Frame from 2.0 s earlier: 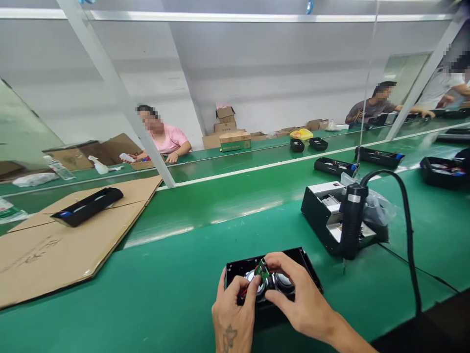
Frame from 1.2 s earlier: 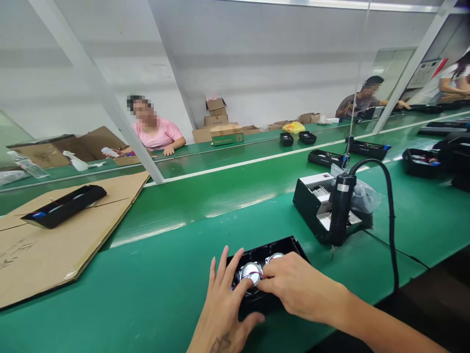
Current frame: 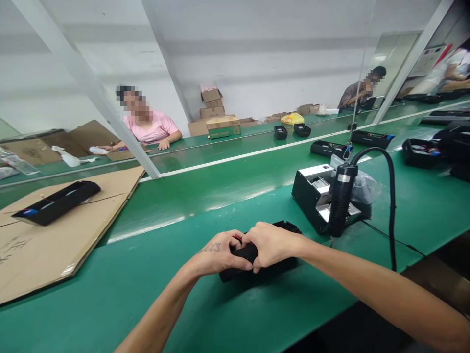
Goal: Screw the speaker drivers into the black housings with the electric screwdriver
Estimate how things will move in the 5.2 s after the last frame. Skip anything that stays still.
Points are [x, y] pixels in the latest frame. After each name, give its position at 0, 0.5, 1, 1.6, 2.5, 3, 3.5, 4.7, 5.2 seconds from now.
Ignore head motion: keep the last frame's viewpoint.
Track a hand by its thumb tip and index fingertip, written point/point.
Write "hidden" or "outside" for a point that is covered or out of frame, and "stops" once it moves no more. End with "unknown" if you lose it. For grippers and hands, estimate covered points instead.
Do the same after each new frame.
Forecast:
black speaker housing: [260, 254] [260, 254] [261, 254] [259, 253] [262, 267] [267, 261] [271, 255] [269, 252] [260, 259]
black electric screwdriver: [342, 200] [342, 200] [342, 200] [342, 200] [340, 198] [453, 176] [386, 186] [309, 250] [317, 229]
left hand: [253, 267]/[237, 263] [253, 268]/[237, 265] [252, 270]/[239, 268] [252, 268]/[237, 265] [253, 286]/[253, 288] unknown
right hand: [254, 275]/[246, 255] [254, 275]/[248, 261] [255, 272]/[252, 261] [252, 274]/[251, 260] [338, 193]/[339, 187] [385, 175]/[392, 172] [355, 194]/[355, 180] [261, 268]/[277, 265] [282, 247]/[293, 232]

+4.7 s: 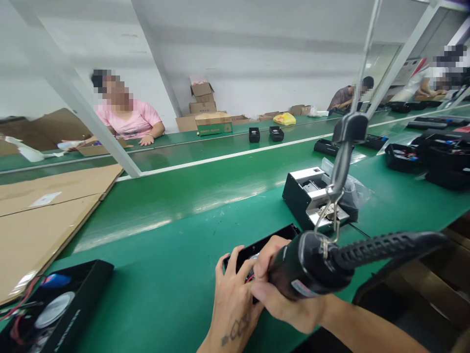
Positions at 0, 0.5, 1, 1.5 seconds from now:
black speaker housing: [258, 260] [247, 268] [248, 260] [248, 262]
black electric screwdriver: [301, 267] [309, 243] [398, 178] [372, 192]
left hand: [256, 281]/[265, 270] [254, 282]/[257, 279] [247, 279]/[257, 258] [253, 277]/[264, 265]
right hand: [248, 294]/[266, 290] [272, 270]/[284, 248] [366, 169]/[372, 171] [342, 191]/[349, 191]

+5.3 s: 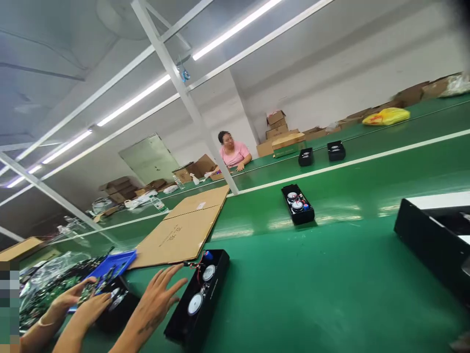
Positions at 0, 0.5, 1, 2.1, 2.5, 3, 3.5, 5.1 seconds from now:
black speaker housing: [198, 297] hidden hidden [359, 308] [357, 305] [359, 296] [351, 290] [356, 300]

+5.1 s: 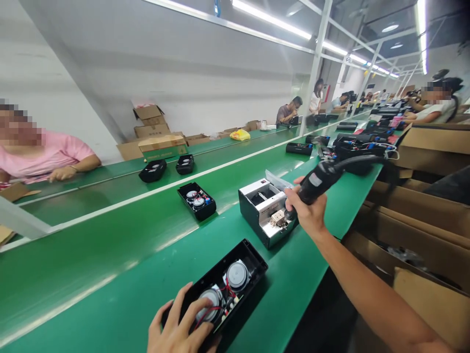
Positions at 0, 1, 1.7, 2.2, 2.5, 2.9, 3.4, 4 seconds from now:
black speaker housing: [218, 293] [206, 301] [208, 295] [202, 308] [206, 296] [203, 303] stops
black electric screwdriver: [312, 186] [232, 282] [226, 297] [224, 275] [314, 185] [302, 213] [280, 251] [270, 254]
left hand: [210, 324]/[207, 326] [217, 325]/[223, 308] [211, 322]/[219, 301] [204, 327]/[209, 319] [188, 330]/[200, 295] [210, 313]/[219, 291] [225, 316]/[229, 298] [226, 314]/[227, 296]
right hand: [287, 189]/[294, 185] [173, 334]/[192, 297] outside/[187, 343] [171, 330]/[199, 289] [290, 183]/[298, 182] [279, 217]/[282, 209] [241, 271]/[246, 255] [230, 277]/[237, 262]

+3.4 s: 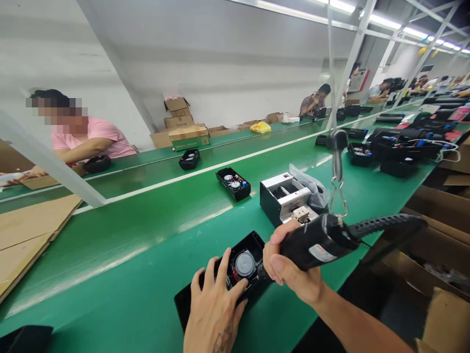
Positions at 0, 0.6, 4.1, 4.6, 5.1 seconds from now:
black speaker housing: [224, 281] [222, 280] [188, 207] stops
black speaker housing: [26, 341] [26, 341] [26, 341] [26, 341] [128, 311]
black electric screwdriver: [308, 246] [296, 248] [297, 211] stops
left hand: [244, 297]/[248, 282] [245, 295]/[246, 280] [132, 273]/[147, 263] unknown
right hand: [270, 260]/[275, 245] [259, 263]/[266, 250] unknown

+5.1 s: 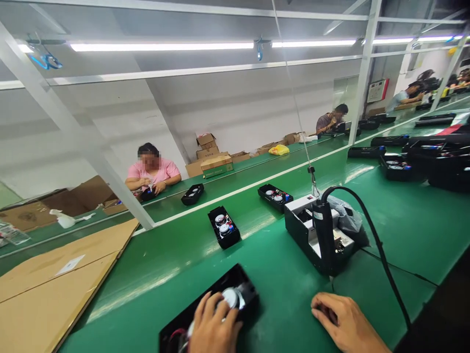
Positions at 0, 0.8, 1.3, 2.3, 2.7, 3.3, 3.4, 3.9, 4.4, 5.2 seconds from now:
black speaker housing: [156, 326] [246, 311] [247, 315] [243, 305] [244, 302] [241, 301] [240, 300] [241, 301] [241, 301] [249, 322]
right hand: [314, 309]/[316, 321] [227, 337]/[223, 330] [252, 322]/[239, 337] [240, 326]/[234, 313] [241, 327]/[233, 307] [238, 321]/[231, 306] [237, 322]/[232, 307] [236, 322]/[232, 308] [236, 319]/[233, 305] [324, 257]/[344, 235]

